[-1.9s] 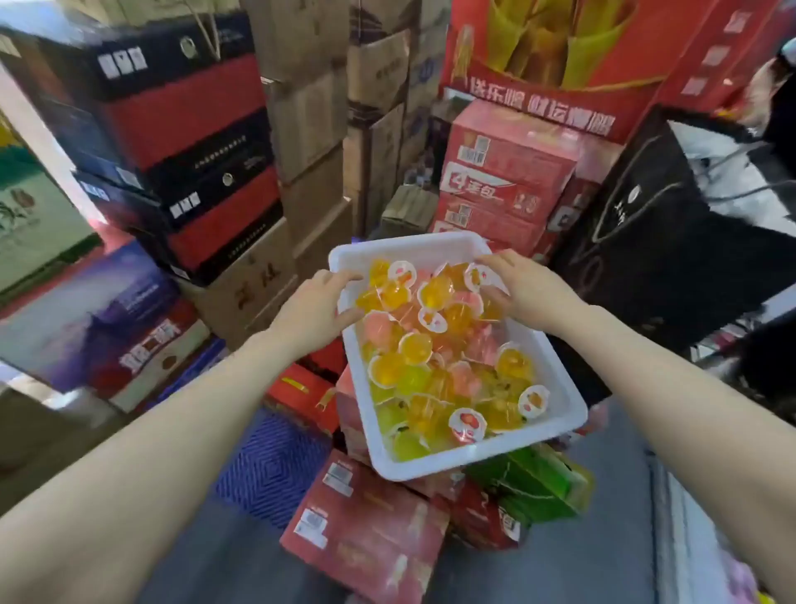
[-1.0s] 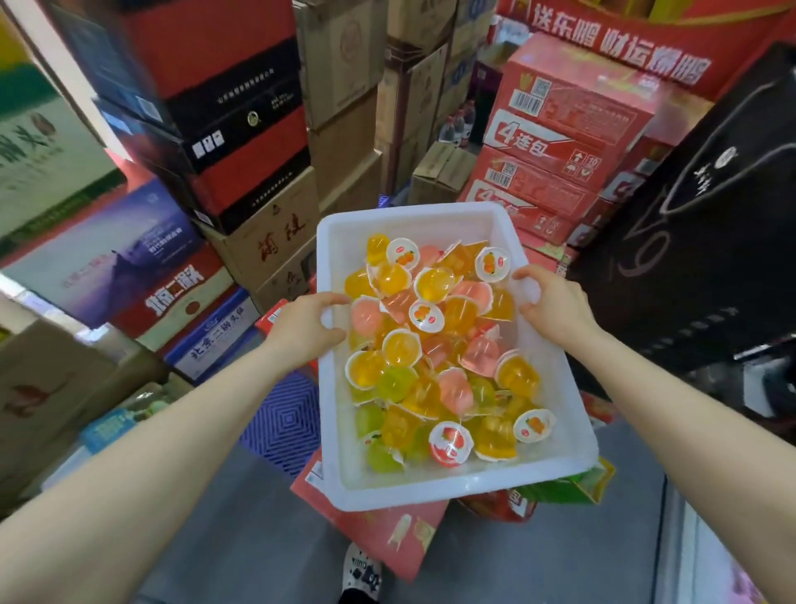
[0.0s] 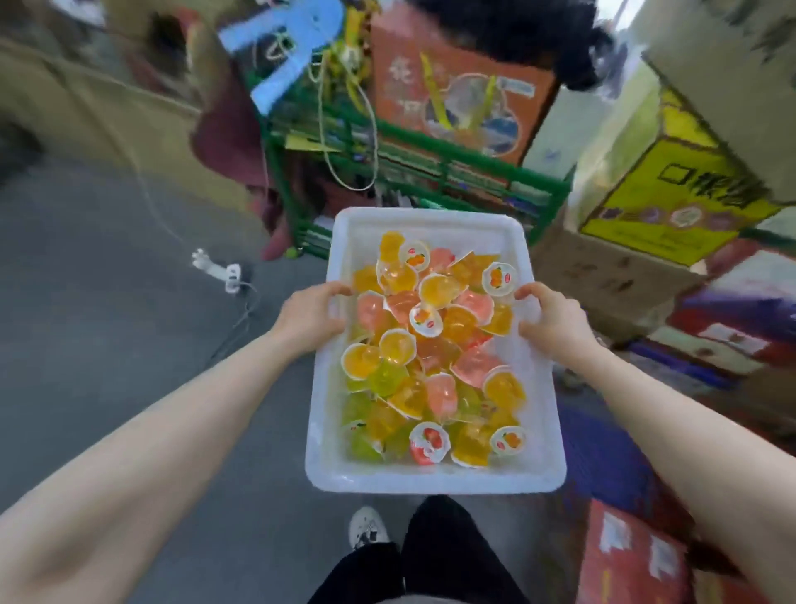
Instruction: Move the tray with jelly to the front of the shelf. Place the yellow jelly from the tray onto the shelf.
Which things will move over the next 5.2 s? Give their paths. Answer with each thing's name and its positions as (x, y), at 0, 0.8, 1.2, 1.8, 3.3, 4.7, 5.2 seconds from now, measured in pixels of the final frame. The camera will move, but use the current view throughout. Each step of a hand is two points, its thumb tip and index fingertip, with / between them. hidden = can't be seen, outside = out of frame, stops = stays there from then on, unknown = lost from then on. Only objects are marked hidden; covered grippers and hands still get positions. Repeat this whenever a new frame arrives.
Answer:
white plastic tray of jelly cups: (433, 349) (86, 268) outside outside outside outside outside
yellow jelly cup: (398, 278) (398, 278) (398, 278) (398, 278) (398, 278) outside outside
left hand: (339, 323)/(354, 292) outside outside outside outside outside outside
right hand: (526, 328)/(517, 301) (118, 198)/(96, 191) outside outside outside outside outside

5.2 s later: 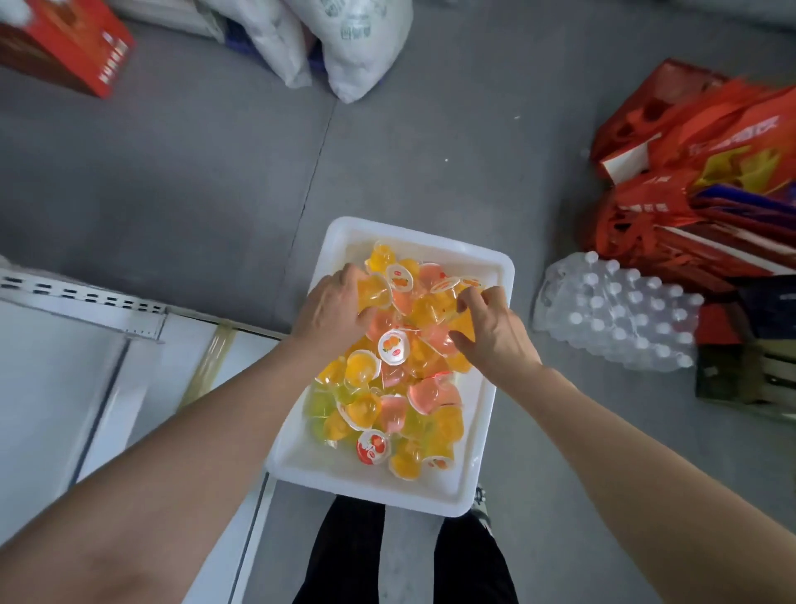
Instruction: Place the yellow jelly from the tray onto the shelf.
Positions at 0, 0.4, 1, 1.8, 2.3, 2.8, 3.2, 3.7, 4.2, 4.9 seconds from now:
yellow jelly cup: (463, 324) (490, 299) hidden hidden hidden hidden hidden hidden hidden hidden
yellow jelly cup: (369, 290) (322, 368) hidden hidden hidden hidden hidden hidden hidden hidden
left hand: (377, 306)/(361, 279) (346, 379)/(322, 328) unknown
right hand: (456, 334)/(463, 307) (483, 319)/(495, 279) unknown

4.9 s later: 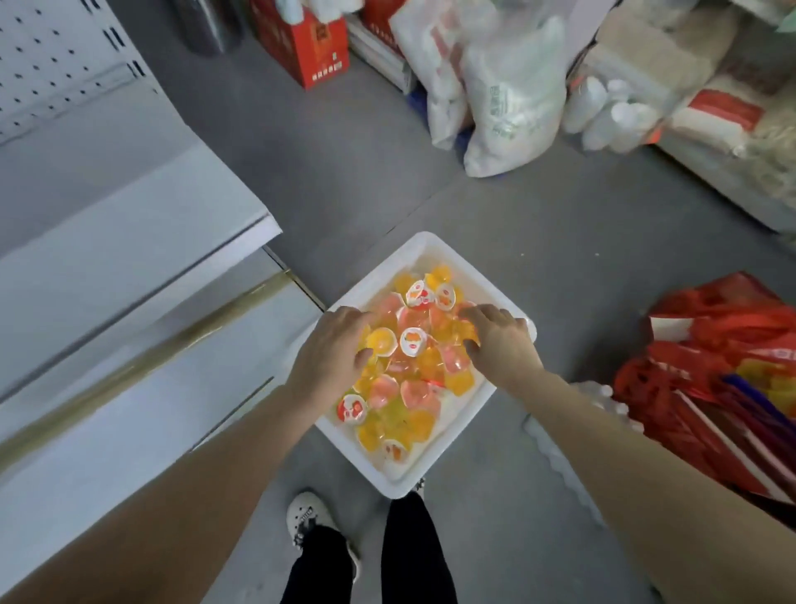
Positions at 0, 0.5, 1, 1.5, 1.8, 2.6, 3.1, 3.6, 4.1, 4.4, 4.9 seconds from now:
yellow jelly cup: hidden (433, 361) (449, 350) (441, 232) (323, 10) hidden hidden hidden hidden hidden hidden
yellow jelly cup: (382, 341) (386, 339) (366, 353) (301, 326) (39, 179) hidden hidden hidden hidden hidden hidden
left hand: (369, 353)/(376, 319) (389, 351)/(384, 321) (364, 357)/(364, 321) (332, 336)/(308, 312) (173, 232)/(55, 154) unknown
right hand: (469, 339)/(460, 312) (438, 371)/(432, 341) (454, 368)/(457, 332) (432, 265)/(442, 204) (297, 62)/outside unknown

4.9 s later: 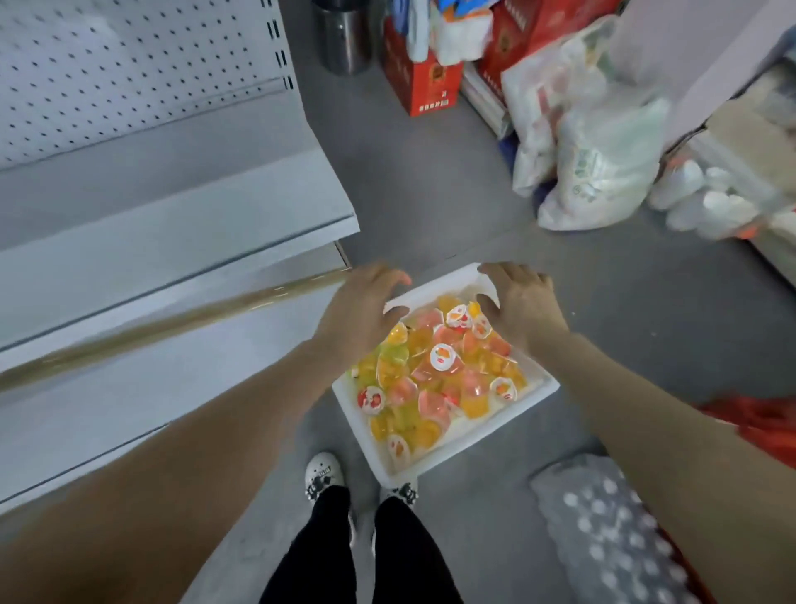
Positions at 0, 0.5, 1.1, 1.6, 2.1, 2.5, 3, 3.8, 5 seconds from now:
yellow jelly cup: hidden (481, 321) (480, 329) (483, 333) (476, 337) (464, 322) (319, 228) outside outside
yellow jelly cup: (396, 334) (396, 334) (396, 331) (397, 329) (387, 337) (347, 331) outside hidden outside
left hand: (404, 309)/(406, 285) (393, 364)/(396, 340) (398, 342)/(402, 319) (402, 341)/(400, 328) (386, 347)/(386, 326) (352, 350)/(343, 324) (87, 332)/(1, 254) unknown
right hand: (483, 299)/(485, 272) (482, 361)/(480, 332) (479, 332)/(482, 314) (476, 341)/(483, 319) (468, 349)/(479, 324) (447, 329)/(467, 302) (270, 270)/(309, 221) outside outside

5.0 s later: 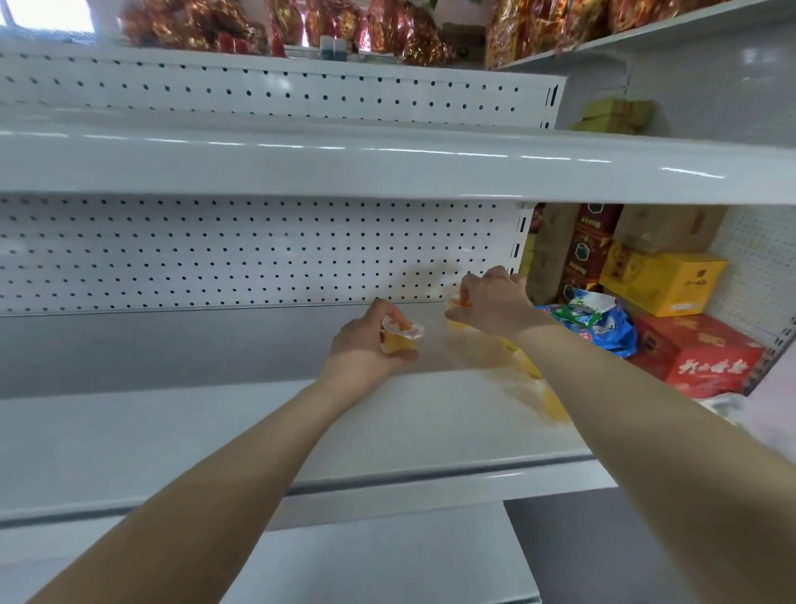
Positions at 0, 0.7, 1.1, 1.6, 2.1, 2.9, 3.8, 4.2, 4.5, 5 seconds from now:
yellow jelly cup: (400, 336) (465, 336) (472, 337) stops
left hand: (416, 355)/(402, 325) (485, 358)/(470, 326) (485, 363)/(476, 326) outside outside outside outside outside outside outside
right hand: (449, 306)/(466, 302) (560, 286)/(556, 292) (597, 331)/(599, 320) outside outside outside outside outside outside outside

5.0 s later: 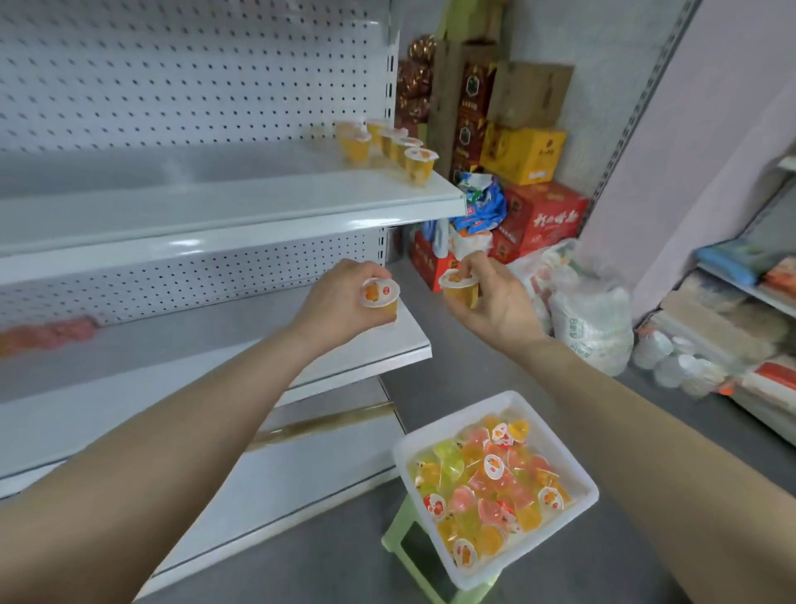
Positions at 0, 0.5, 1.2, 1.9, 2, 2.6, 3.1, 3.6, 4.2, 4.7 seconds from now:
yellow jelly cup: (459, 288) (414, 166) (378, 158) (386, 158) (386, 158) (386, 158) (386, 158) hidden hidden hidden
yellow jelly cup: (379, 298) (309, 180) (308, 153) (386, 162) (387, 163) (385, 163) (388, 181) hidden hidden hidden
yellow jelly cup: hidden hidden hidden hidden hidden hidden hidden (491, 536) (491, 536) (508, 483)
left hand: (395, 318)/(389, 283) (335, 200)/(315, 159) (327, 168)/(308, 140) (402, 182)/(385, 161) (403, 182)/(383, 162) (394, 178)/(381, 155) (430, 293)/(430, 274) (461, 477)/(459, 456) (464, 546)/(460, 529) (481, 551)/(472, 536)
right hand: (447, 298)/(467, 279) (397, 179)/(415, 159) (365, 156)/(384, 146) (430, 128)/(429, 136) (432, 132)/(432, 138) (441, 151)/(447, 142) (487, 307)/(493, 292) (513, 481)/(507, 462) (495, 540)/(474, 533) (509, 504)/(508, 475)

